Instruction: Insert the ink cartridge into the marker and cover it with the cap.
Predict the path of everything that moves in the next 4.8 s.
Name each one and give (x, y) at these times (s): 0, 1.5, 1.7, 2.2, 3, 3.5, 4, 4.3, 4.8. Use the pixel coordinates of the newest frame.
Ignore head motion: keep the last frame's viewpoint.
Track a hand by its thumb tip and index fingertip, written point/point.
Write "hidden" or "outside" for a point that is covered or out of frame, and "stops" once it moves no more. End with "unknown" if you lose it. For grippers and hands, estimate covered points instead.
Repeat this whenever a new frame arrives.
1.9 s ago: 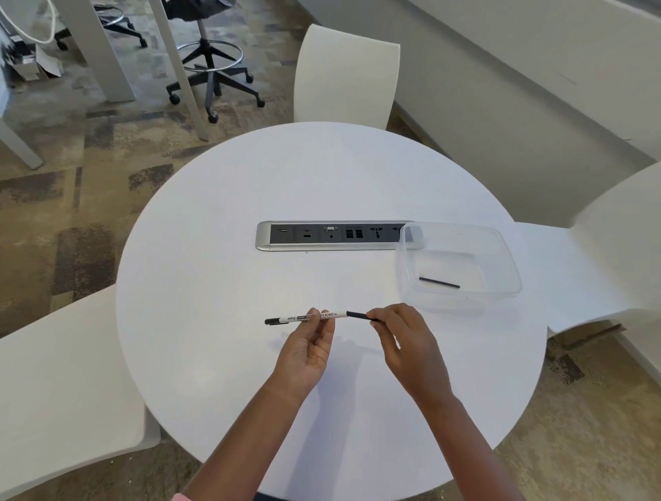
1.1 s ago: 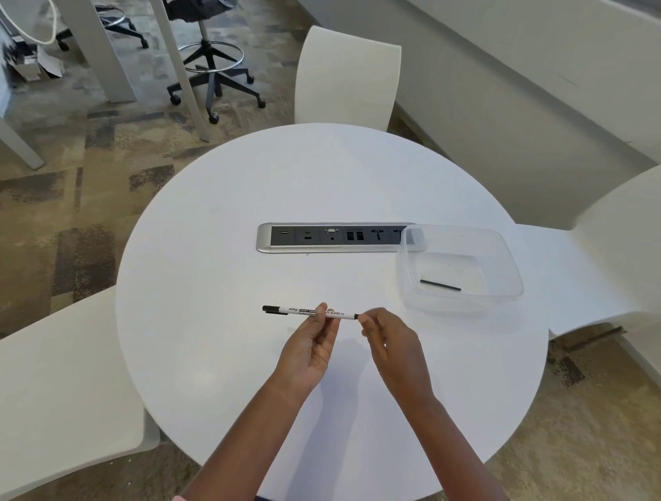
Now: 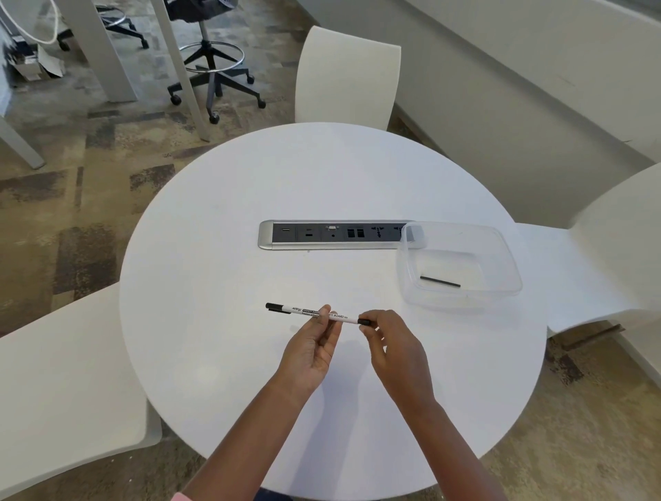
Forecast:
white marker with black cap: (315, 314) (309, 309) (311, 305) (308, 305) (310, 296) (302, 298) (306, 299) (306, 288) (306, 288)
black ink cartridge with end plug: (366, 322) (356, 319) (358, 320) (358, 319) (357, 316) (348, 313) (352, 317) stops
left hand: (331, 313)/(334, 311) (330, 309)/(338, 309) (331, 307)/(339, 308) (338, 309)/(346, 309) (339, 303)/(347, 305) (332, 303)/(338, 304) (336, 305)/(344, 307) (338, 298)/(346, 301) (340, 301)/(350, 304)
right hand: (366, 325)/(361, 321) (359, 322)/(356, 315) (355, 323)/(353, 314) (358, 323)/(356, 318) (360, 302)/(356, 335) (351, 313)/(356, 327) (358, 316)/(368, 333) (359, 304)/(362, 332) (364, 316)/(364, 334)

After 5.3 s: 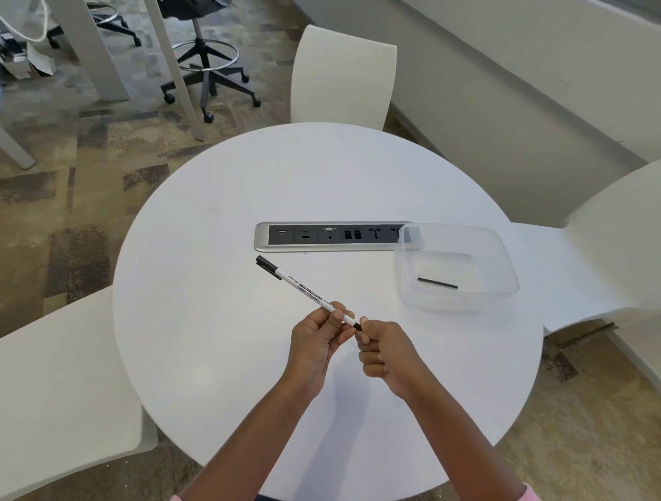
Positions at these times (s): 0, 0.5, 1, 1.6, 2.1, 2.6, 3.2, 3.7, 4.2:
white marker with black cap: (308, 293) (304, 287) (310, 279) (314, 276) (316, 266) (318, 265) (341, 285) (339, 304) (337, 305)
black ink cartridge with end plug: (357, 326) (356, 318) (358, 314) (359, 312) (367, 299) hidden hidden hidden hidden
left hand: (341, 310)/(350, 313) (339, 302)/(348, 304) (341, 297)/(352, 298) (346, 294)/(355, 298) (350, 283)/(357, 284) (349, 286)/(359, 289) (352, 312)/(355, 321) (345, 325)/(339, 345) (318, 322)/(306, 294)
right hand: (359, 320)/(369, 342) (362, 307)/(354, 333) (368, 315)/(363, 330) (360, 307)/(364, 328) (361, 300)/(360, 304) (366, 301)/(361, 326) (359, 302)/(357, 312) (338, 313)/(338, 321) (342, 314)/(347, 323)

